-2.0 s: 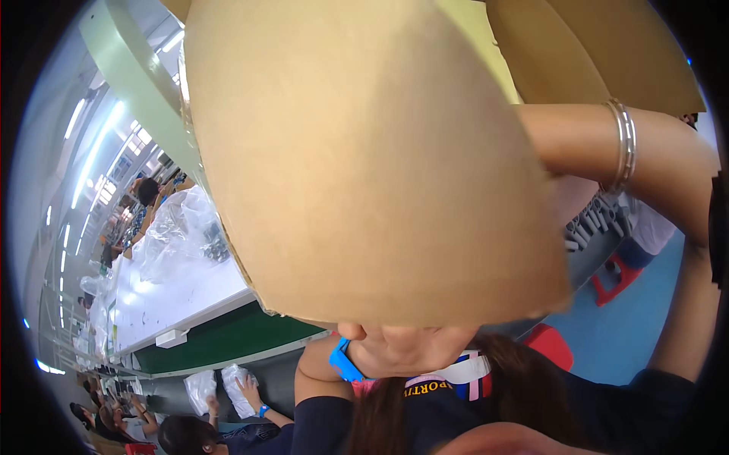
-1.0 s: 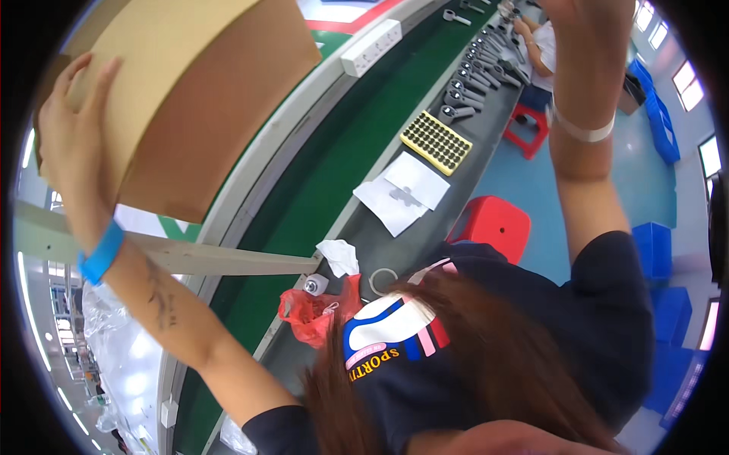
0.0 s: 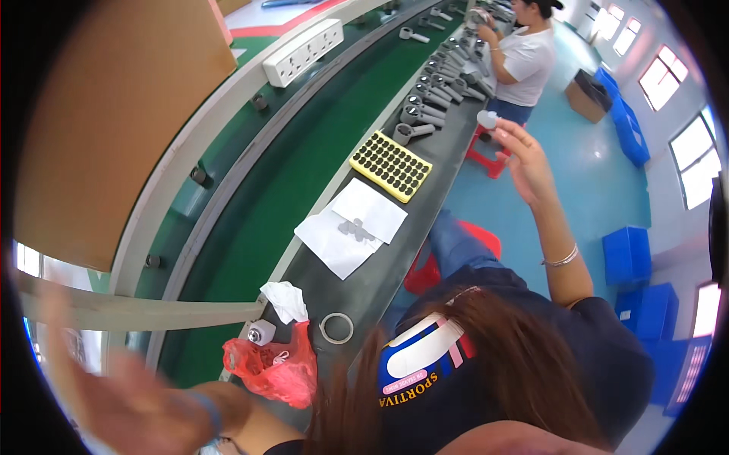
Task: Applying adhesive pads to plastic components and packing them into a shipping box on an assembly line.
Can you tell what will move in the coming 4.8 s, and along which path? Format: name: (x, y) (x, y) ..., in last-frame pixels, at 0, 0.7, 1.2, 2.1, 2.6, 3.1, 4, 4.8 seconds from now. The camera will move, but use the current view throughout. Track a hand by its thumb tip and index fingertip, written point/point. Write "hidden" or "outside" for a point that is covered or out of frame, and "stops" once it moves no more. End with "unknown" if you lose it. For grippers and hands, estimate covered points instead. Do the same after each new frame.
white paper sheets with grey pads: (351, 227) (351, 227) (351, 227) (351, 227) (352, 228) (349, 226) outside hidden
light grey oval adhesive pad: (484, 117) (403, 77) hidden hidden (376, 148) hidden hidden hidden
right hand: (502, 132)/(492, 123) (418, 89)/(402, 81) (442, 104)/(431, 100) (518, 147)/(511, 125) (392, 183)/(380, 149) (366, 212)/(357, 175) outside (428, 3)/outside

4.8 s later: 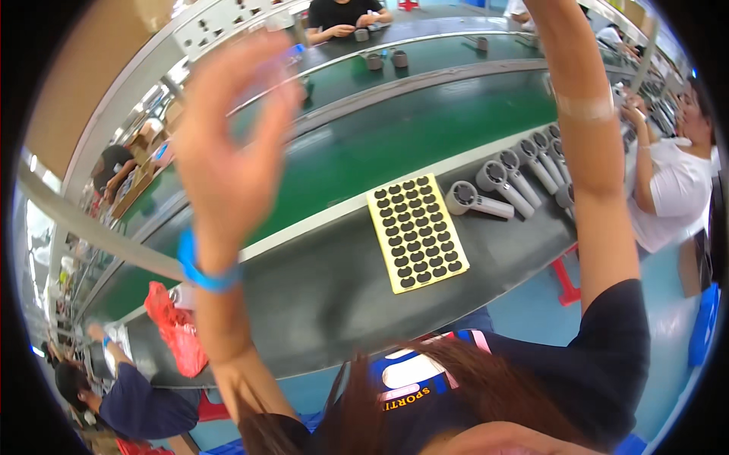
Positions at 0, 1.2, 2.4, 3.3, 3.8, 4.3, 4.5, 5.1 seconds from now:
yellow sheet of black adhesive pads: (417, 232) (417, 232) (368, 245) (365, 256) stops
white handheld fan: hidden hidden (508, 232) (404, 246) (418, 262) (423, 264) stops
light grey oval adhesive pad: hidden (498, 202) (541, 203) (492, 199) (454, 206) (455, 209) stops
light grey oval adhesive pad: hidden (475, 232) (531, 228) (485, 231) (451, 241) stops
left hand: (275, 95)/(268, 60) (427, 251)/(413, 229) (427, 251)/(424, 227) (448, 238)/(441, 215) (448, 257)/(438, 230) (448, 259)/(443, 233) stops
right hand: outside (483, 235)/(483, 227) (544, 233)/(541, 230) (496, 227)/(494, 228) (461, 234)/(458, 235) (461, 237)/(460, 238) stops

